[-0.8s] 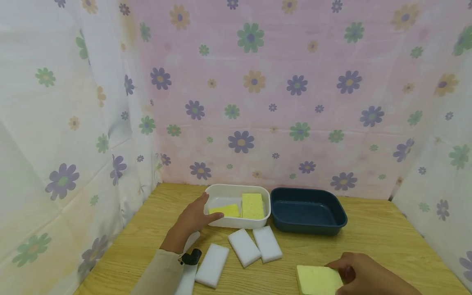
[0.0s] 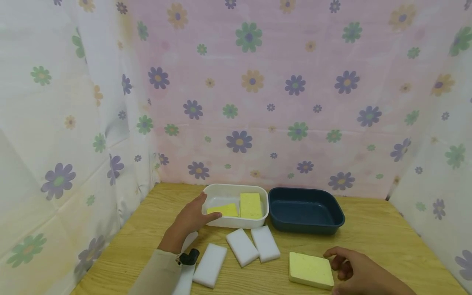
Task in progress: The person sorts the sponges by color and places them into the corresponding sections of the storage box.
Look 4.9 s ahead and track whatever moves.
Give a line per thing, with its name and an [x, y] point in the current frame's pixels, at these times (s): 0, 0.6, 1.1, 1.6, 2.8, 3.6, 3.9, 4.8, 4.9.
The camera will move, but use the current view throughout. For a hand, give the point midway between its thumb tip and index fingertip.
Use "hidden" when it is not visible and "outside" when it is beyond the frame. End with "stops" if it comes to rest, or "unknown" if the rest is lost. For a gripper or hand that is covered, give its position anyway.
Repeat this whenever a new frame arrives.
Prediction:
yellow sponge: [310, 270] [309, 272] [308, 269] [301, 254] [299, 249] [271, 219] [260, 209] [232, 201] [231, 202]
right hand: [323, 270] [323, 273] [320, 268] [314, 254] [307, 252] [278, 226] [267, 215] [238, 206] [237, 206]

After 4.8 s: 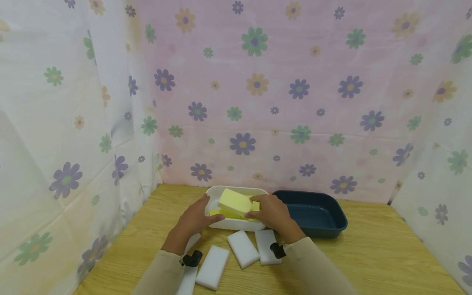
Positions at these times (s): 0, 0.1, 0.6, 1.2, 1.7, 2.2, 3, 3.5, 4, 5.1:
yellow sponge: [235, 203] [234, 204] [227, 207] [224, 210] stops
left hand: [211, 205] [211, 205] [211, 204] [211, 204] [211, 204] [211, 204] [211, 204] [211, 204] [211, 203] [168, 243]
right hand: [241, 208] [240, 208] [234, 210] [231, 211] [233, 211] [242, 207] [326, 203] [327, 210] [327, 212] unknown

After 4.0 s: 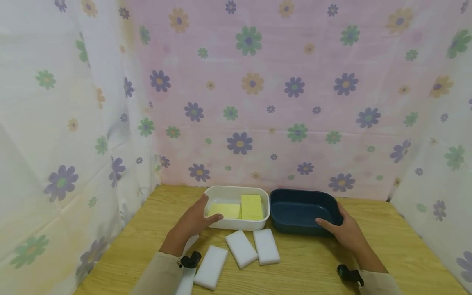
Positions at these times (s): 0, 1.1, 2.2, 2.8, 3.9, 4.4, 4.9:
white sponge: [192, 242] [192, 242] [184, 237] [186, 230] [202, 208] [220, 197] [251, 180]
left hand: [209, 203] [166, 243] [172, 248] [170, 234] [185, 214] [202, 203] [233, 189]

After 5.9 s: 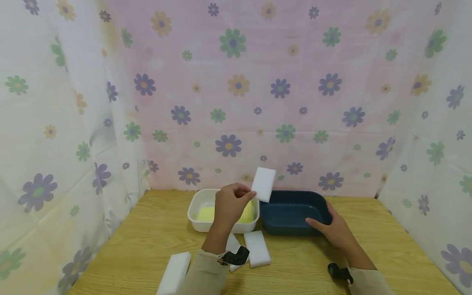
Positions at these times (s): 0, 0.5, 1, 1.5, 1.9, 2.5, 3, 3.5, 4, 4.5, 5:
white sponge: [263, 184] [270, 197] [275, 207] [275, 216] stops
left hand: [249, 192] [258, 203] [263, 210] [264, 213] [267, 214] [265, 215] [265, 216] [260, 224] [248, 236] [210, 243] [179, 258]

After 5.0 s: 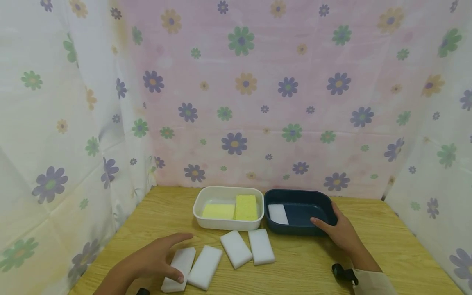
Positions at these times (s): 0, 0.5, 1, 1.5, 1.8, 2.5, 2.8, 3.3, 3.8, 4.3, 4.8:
white sponge: [179, 269] [177, 271] [175, 271] [187, 266] [193, 258] [210, 247] [218, 243] [230, 231] [238, 215] [245, 207] [258, 203]
left hand: [184, 253] [174, 261] [173, 267] [183, 261] [189, 256] [204, 246] [213, 241] [225, 231] [233, 218] [241, 212] [252, 206]

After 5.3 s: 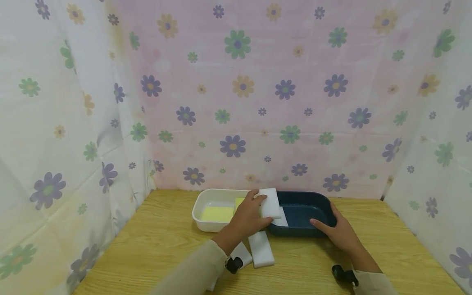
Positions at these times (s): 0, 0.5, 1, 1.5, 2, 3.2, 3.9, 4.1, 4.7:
white sponge: [269, 203] [280, 202] [290, 206] [295, 209] [295, 215] [299, 216] [294, 216] stops
left hand: [264, 206] [276, 206] [285, 211] [290, 213] [291, 211] [286, 220] [284, 221] [280, 221] [232, 231]

